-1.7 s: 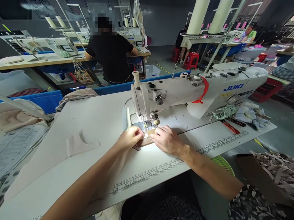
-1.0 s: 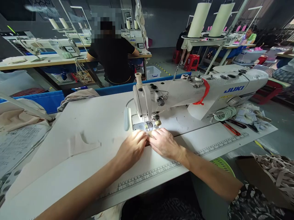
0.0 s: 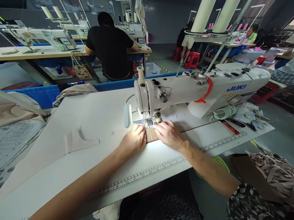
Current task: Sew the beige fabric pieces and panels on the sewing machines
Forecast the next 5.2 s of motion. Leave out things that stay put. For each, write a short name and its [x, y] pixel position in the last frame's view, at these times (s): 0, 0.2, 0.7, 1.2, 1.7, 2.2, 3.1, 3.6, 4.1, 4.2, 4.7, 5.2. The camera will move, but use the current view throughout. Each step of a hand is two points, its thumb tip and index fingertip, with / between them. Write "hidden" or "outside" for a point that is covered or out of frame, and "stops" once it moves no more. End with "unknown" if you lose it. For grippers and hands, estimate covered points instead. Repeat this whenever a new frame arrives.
sheer beige fabric panel: [142, 136] [142, 136] [141, 135] [134, 135] [125, 150] [131, 149] [109, 163] [112, 154] [113, 150] [111, 163] [93, 153] [91, 153]
sheer beige fabric piece: [71, 145] [71, 145] [71, 145] [71, 145] [71, 145] [71, 145] [71, 145] [74, 145] [94, 157] [112, 157] [126, 147] [128, 147]
left hand: [146, 134]/[148, 130] [146, 135]/[149, 130] [143, 133]/[147, 129] [136, 129]/[138, 129] [129, 141]/[130, 145] [132, 144]/[126, 149] [100, 154]/[100, 157] [88, 142]/[92, 147] [96, 147]/[97, 147] [113, 147]/[114, 150] [141, 133]/[137, 137] [143, 132]/[140, 133]
right hand: [156, 128]/[154, 129] [157, 121]/[156, 124] [155, 118]/[157, 124] [155, 124]/[155, 128] [134, 139]/[141, 140] [134, 136]/[135, 139] [140, 140]/[138, 143] [157, 129]/[152, 130] [161, 134]/[153, 135] [160, 136]/[152, 136] [152, 137]/[148, 139] [155, 138]/[148, 138]

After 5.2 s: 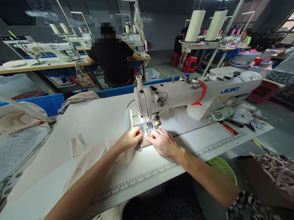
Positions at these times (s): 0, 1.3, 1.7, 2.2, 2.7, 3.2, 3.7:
sheer beige fabric piece: [130, 150] [117, 149] [118, 148] [119, 147] [118, 145] [118, 145] hidden
left hand: [144, 135]/[141, 137] [144, 143]/[148, 142] [145, 141]/[147, 139] [147, 138]/[147, 139] [147, 139]/[147, 139] [146, 137]/[147, 137] [137, 130]/[140, 128]
right hand: [155, 141]/[149, 141] [153, 139]/[149, 141] [161, 131]/[154, 132] [163, 132]/[156, 132] [154, 122]/[157, 128] [155, 122]/[159, 129] [153, 129]/[153, 135]

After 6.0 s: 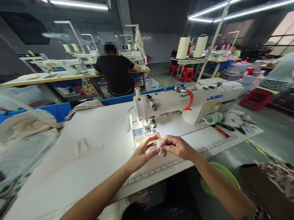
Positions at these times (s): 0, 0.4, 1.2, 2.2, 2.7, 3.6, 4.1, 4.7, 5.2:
small white mesh piece: [160, 146] [137, 143] [144, 143] [148, 141] [148, 140] [152, 134] [152, 134] [153, 133] [150, 134]
sheer beige fabric panel: [83, 150] [83, 150] [86, 148] [115, 152] [128, 154] [124, 154] [122, 155] [123, 148] [121, 147]
left hand: [161, 148]/[160, 141] [133, 144]/[130, 147] [92, 139]/[91, 140] unknown
right hand: [163, 147]/[163, 149] [144, 140]/[143, 141] [155, 142]/[151, 145] [151, 145]/[150, 147] [150, 145]/[147, 144] [156, 134]/[154, 135] [156, 136]/[153, 138] [153, 129]/[153, 132] [153, 132]/[154, 137]

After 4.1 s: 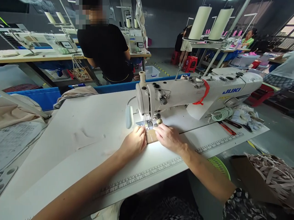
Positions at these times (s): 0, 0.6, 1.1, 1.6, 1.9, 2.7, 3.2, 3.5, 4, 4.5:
small white mesh piece: [153, 128] [154, 126] [151, 128] [138, 141] [141, 138] [144, 140] [143, 140] [146, 134] [147, 133] hidden
sheer beige fabric panel: [120, 150] [121, 142] [119, 141] [124, 157] [108, 170] [98, 166] [102, 165] [99, 154] [99, 152] [98, 152]
sheer beige fabric piece: [82, 142] [82, 142] [82, 142] [82, 142] [82, 142] [103, 150] [116, 155] [127, 153] [126, 152] [123, 153]
left hand: [146, 136]/[148, 132] [144, 136]/[147, 131] [138, 130]/[139, 130] [133, 140]/[129, 146] [118, 145]/[116, 149] unknown
right hand: [157, 130]/[154, 132] [154, 123]/[155, 126] [154, 126]/[155, 131] [138, 139]/[141, 136] [145, 137]/[142, 138] [158, 135]/[153, 137] [147, 139]/[145, 135] [147, 139]/[149, 138] [152, 137]/[151, 137] [150, 137]/[148, 136]

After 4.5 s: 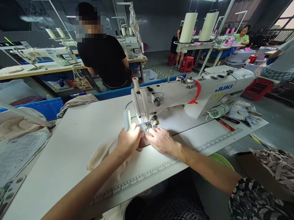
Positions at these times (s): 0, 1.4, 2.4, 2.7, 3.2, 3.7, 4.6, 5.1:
sheer beige fabric panel: [100, 156] [101, 157] [104, 158] [110, 171] [133, 210] [134, 196] hidden hidden
sheer beige fabric piece: [124, 156] [118, 149] [122, 156] hidden hidden hidden hidden hidden
bundle of beige fabric pieces: [115, 212] [115, 212] [115, 212] [115, 212] [115, 212] [128, 207] outside outside
left hand: [140, 134]/[141, 135] [145, 138]/[148, 134] [133, 129]/[134, 127] [118, 151]/[113, 159] outside [115, 203]/[116, 199] [121, 215]/outside outside
right hand: [150, 139]/[148, 138] [153, 122]/[154, 127] [152, 130]/[152, 134] [130, 194]/[124, 171] [146, 186]/[147, 185] unknown

